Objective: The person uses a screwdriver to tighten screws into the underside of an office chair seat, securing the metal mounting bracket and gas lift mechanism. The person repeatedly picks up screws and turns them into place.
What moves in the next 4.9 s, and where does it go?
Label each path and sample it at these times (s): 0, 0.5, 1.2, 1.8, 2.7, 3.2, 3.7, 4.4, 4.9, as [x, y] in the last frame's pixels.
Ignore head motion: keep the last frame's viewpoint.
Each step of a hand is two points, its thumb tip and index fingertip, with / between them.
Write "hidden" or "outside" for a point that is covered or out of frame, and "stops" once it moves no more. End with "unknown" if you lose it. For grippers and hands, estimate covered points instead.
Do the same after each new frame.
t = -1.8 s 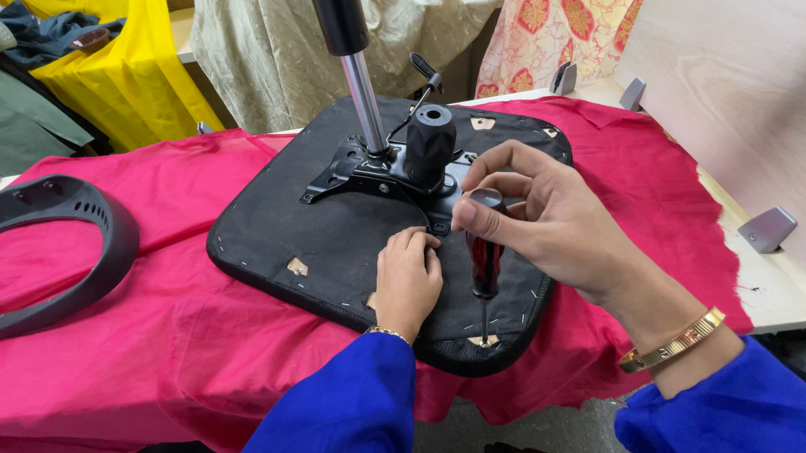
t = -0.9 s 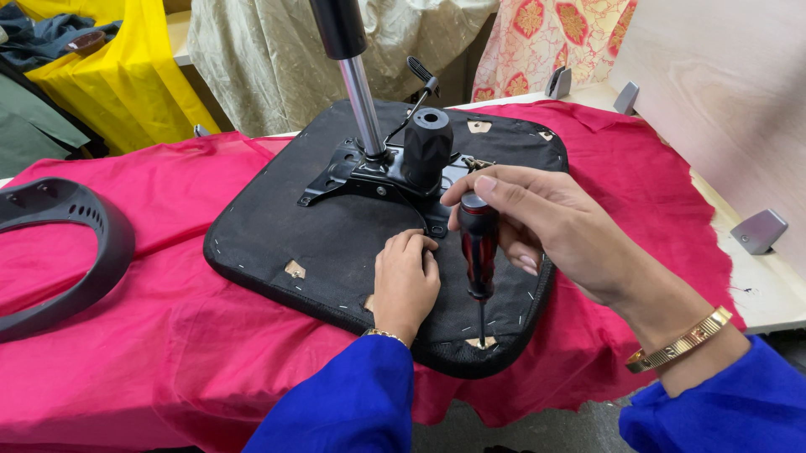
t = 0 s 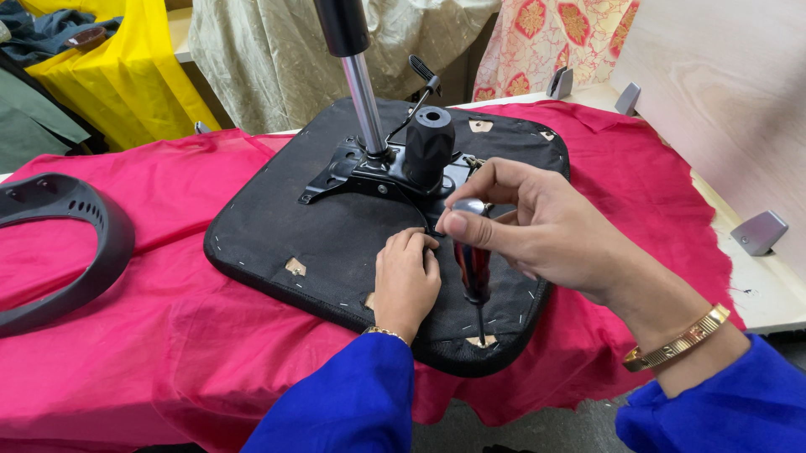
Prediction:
red and black screwdriver: [475, 267] [473, 264] [473, 267] [474, 265] [476, 267] [470, 264] [475, 261] [458, 250] [447, 256]
right hand: [454, 222]/[454, 215] [469, 195]/[442, 206] [460, 217]/[453, 212] [465, 202]/[439, 208] [451, 220]/[456, 207] [464, 206]/[441, 210] [466, 201]/[440, 201] [427, 170]/[419, 180] [417, 178]/[418, 184]

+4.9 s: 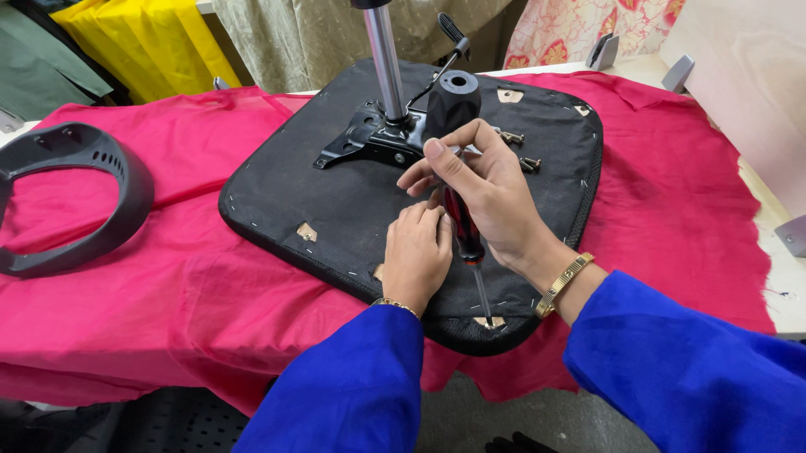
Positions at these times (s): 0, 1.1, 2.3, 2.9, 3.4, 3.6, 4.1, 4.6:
red and black screwdriver: [467, 234] [481, 200] [500, 222] [503, 225] [499, 216] [501, 210] [518, 188] [553, 177]
black office chair seat: [403, 199] [403, 199] [403, 199] [403, 199] [403, 199] [399, 195] [404, 183] [402, 173]
left hand: [448, 219]/[443, 212] [425, 123]/[461, 133] [508, 197]/[521, 143] [497, 212]/[505, 163] [480, 355]/[485, 258] [480, 353]/[489, 258] [504, 329]/[504, 239] [518, 306]/[510, 224]
right hand: [441, 147]/[442, 154] [491, 105]/[465, 135] [506, 161]/[487, 148] [507, 151]/[485, 159] [503, 145]/[486, 155] [499, 136]/[483, 149] [503, 137]/[499, 122] [556, 126]/[559, 104]

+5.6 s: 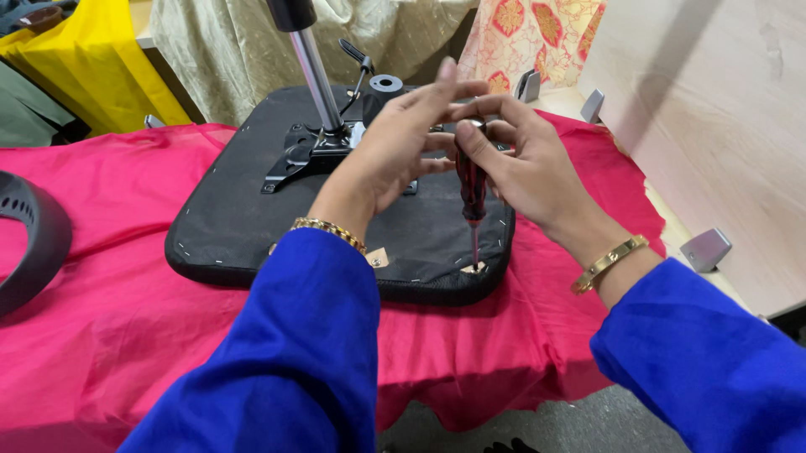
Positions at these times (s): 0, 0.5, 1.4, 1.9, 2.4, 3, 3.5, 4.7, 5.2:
red and black screwdriver: [474, 194] [465, 187] [466, 183] [483, 182] [492, 183] [483, 186] [480, 185] [474, 185] [481, 181]
left hand: [446, 69]/[481, 90] [482, 95]/[509, 106] [461, 90]/[480, 104] [464, 122]/[480, 130] [437, 211]/[440, 210] [437, 211]/[440, 209] [436, 212]/[439, 210] [435, 213]/[439, 209] [444, 224]/[442, 215]
right hand: [463, 128]/[462, 117] [468, 127]/[463, 107] [462, 122]/[440, 125] [469, 141]/[474, 124] [494, 140]/[499, 131] [486, 138]/[479, 143] [484, 130]/[464, 137] [457, 139]/[464, 134] [491, 126]/[470, 127]

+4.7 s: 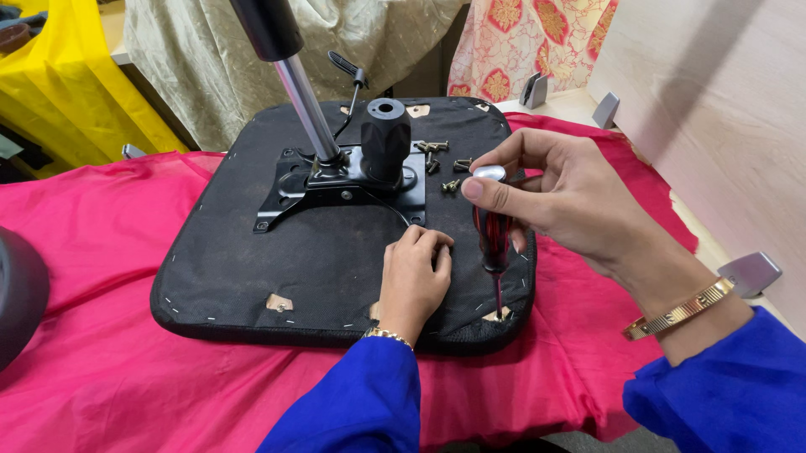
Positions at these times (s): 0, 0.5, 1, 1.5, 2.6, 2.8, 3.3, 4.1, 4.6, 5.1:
red and black screwdriver: [494, 239] [503, 236] [527, 234] [507, 238] [515, 235] [497, 238] [494, 235] [509, 228] [487, 225] [496, 220]
left hand: [446, 249]/[449, 244] [456, 263]/[453, 252] [505, 327]/[492, 301] [504, 326]/[490, 316] [504, 326]/[491, 316] [503, 328]/[487, 317] [506, 324]/[486, 307] [505, 321]/[494, 313] [499, 317]/[495, 306] [501, 313]/[493, 302]
right hand: [473, 189]/[479, 177] [514, 175]/[485, 170] [527, 197]/[545, 176] [514, 196]/[504, 173] [496, 185]/[518, 169] [505, 188]/[471, 174] [477, 193]/[483, 165] [512, 168]/[519, 156] [484, 172]/[464, 165] [477, 168]/[498, 146]

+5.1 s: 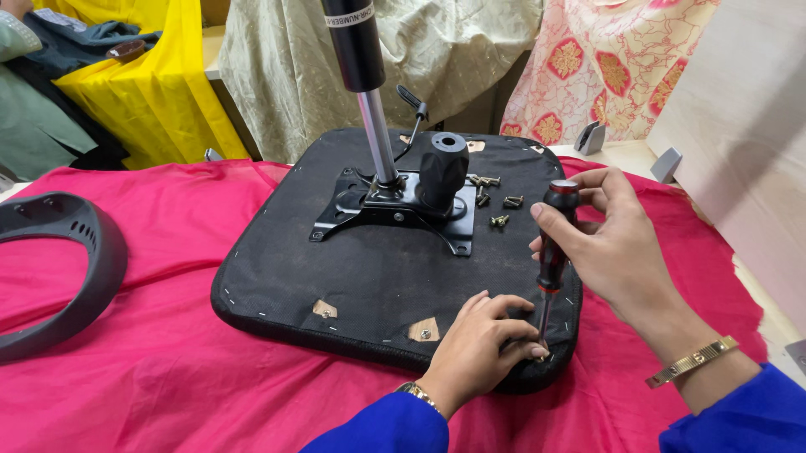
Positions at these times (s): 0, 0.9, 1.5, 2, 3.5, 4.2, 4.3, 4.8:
bunch of loose screws: [492, 196] [492, 196] [480, 195] [504, 217] stops
left hand: [545, 352]/[537, 340] [410, 262]/[380, 232] [408, 260]/[379, 232] [401, 261]/[379, 240] [335, 226]/[326, 232] stops
right hand: [539, 206]/[561, 187] [522, 219]/[509, 186] [495, 213]/[472, 193] [520, 216]/[503, 195] [454, 280]/[445, 244] [453, 255]/[446, 236] [454, 255]/[446, 235] [449, 245]/[451, 231]

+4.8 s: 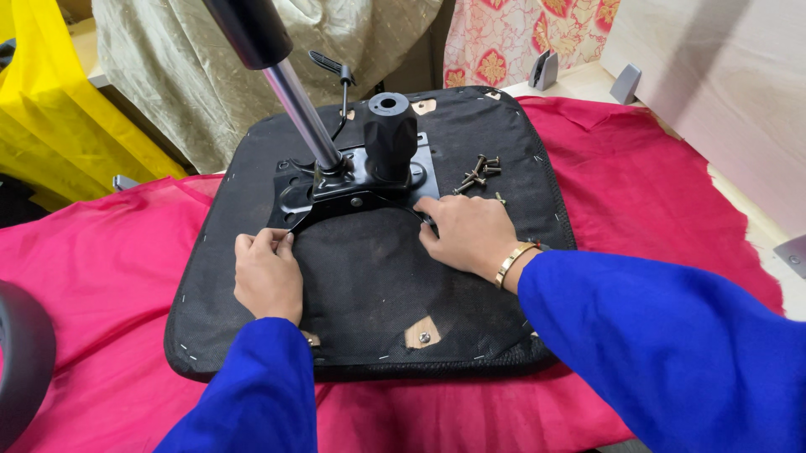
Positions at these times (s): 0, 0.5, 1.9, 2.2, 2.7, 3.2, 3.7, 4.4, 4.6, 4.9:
left hand: [288, 235]/[285, 238] [287, 237]/[284, 238] [278, 243]/[283, 234] [277, 245]/[284, 236] [275, 247]/[282, 237] [278, 246]/[284, 236] [278, 247]/[282, 238] [256, 235]/[262, 233] [269, 240]/[269, 240] [249, 261]/[247, 233]
right hand: [423, 226]/[422, 210] [415, 220]/[422, 219] [415, 234]/[426, 225] [414, 235]/[424, 230] [416, 238]/[436, 234] [420, 239]/[434, 220] [445, 243]/[450, 211] [430, 247]/[436, 205] [420, 243]/[423, 217] [425, 245]/[426, 229]

